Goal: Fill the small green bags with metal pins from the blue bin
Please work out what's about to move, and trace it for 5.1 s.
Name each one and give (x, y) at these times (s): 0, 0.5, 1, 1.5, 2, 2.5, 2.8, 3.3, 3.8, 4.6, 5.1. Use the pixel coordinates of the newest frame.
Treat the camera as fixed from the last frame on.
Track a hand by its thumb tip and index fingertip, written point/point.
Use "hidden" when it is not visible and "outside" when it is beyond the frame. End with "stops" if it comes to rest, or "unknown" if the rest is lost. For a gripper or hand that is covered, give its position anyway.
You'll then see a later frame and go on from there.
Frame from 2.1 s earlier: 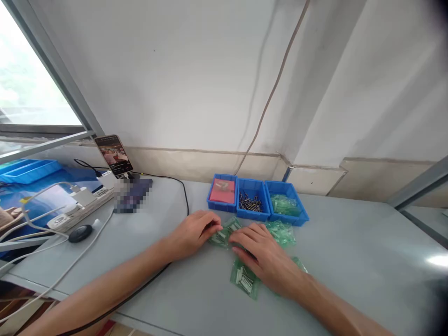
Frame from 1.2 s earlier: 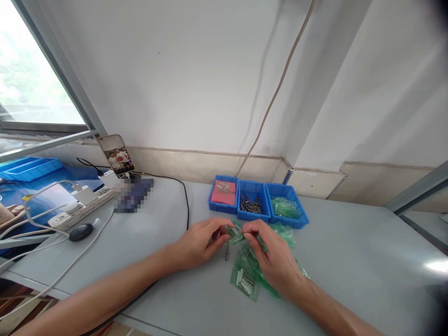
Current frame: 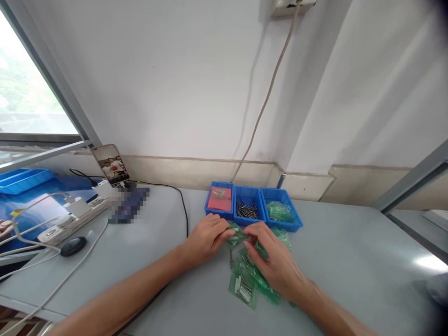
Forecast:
small green bag of pins: (237, 234) (236, 235) (241, 239) (244, 239) (249, 230) (243, 238) (240, 237) (242, 238) (278, 213) stops
left hand: (232, 233)/(225, 241) (231, 235)/(237, 224) (239, 243)/(239, 238) (241, 251)/(234, 246) (233, 241)/(249, 236) (236, 240)/(243, 233) (236, 235)/(234, 237) (237, 230)/(241, 215) (223, 220)/(227, 221) (216, 233)/(211, 228) (220, 230)/(220, 230)
right hand: (249, 244)/(243, 237) (249, 242)/(244, 243) (252, 238)/(251, 243) (257, 233)/(252, 234) (256, 230)/(254, 235) (254, 231)/(259, 250) (251, 235)/(251, 238) (252, 236)/(249, 237) (277, 214)/(272, 209) (283, 212)/(277, 215) (280, 211)/(277, 203)

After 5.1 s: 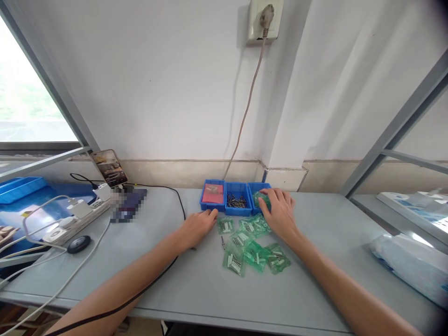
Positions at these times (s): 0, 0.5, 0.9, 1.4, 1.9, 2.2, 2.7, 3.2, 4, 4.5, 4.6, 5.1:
metal pin: (223, 243) (225, 243) (228, 243) (231, 238) (236, 223) (238, 215) (238, 217) (240, 214) (238, 215) (245, 206) (246, 208) (244, 211)
right hand: (262, 198)/(260, 193) (234, 239)/(222, 244) (233, 238)/(233, 243) (238, 233)/(240, 240) (241, 222)/(237, 226) (246, 215)/(237, 217) (242, 218)/(241, 220) (246, 212)/(241, 215) (243, 216)/(242, 219) (249, 208)/(245, 212) (249, 208)/(247, 212) (247, 212)/(247, 216)

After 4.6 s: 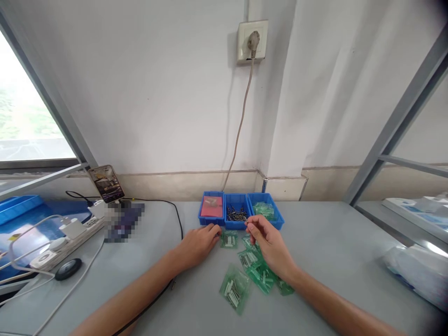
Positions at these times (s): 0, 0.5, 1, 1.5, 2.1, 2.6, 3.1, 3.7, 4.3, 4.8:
left hand: (218, 237)/(220, 237) (218, 237)/(219, 236) (218, 237)/(220, 237) (218, 238)/(220, 236) (217, 237)/(214, 235) (217, 236)/(217, 235) (223, 235)/(218, 237) (231, 249)/(227, 247) (219, 242)/(215, 237) (207, 253)/(202, 244)
right hand: (249, 222)/(248, 226) (247, 226)/(248, 230) (247, 223)/(244, 229) (245, 229)/(244, 232) (250, 223)/(247, 215) (248, 227)/(245, 222) (242, 235)/(238, 237) (240, 243)/(239, 250) (247, 227)/(243, 230) (250, 223)/(247, 225)

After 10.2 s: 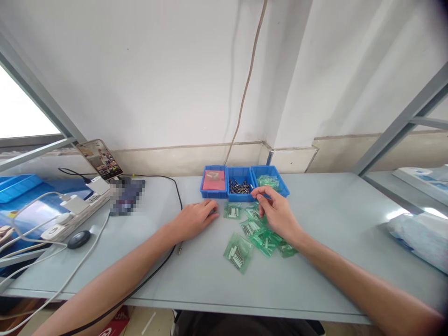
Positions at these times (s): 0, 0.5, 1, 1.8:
left hand: (217, 214)/(215, 212) (217, 211)/(207, 206) (215, 211)/(210, 211) (221, 218)/(223, 214)
right hand: (258, 194)/(253, 196) (253, 198)/(251, 188) (252, 198)/(250, 192) (238, 229)/(229, 232)

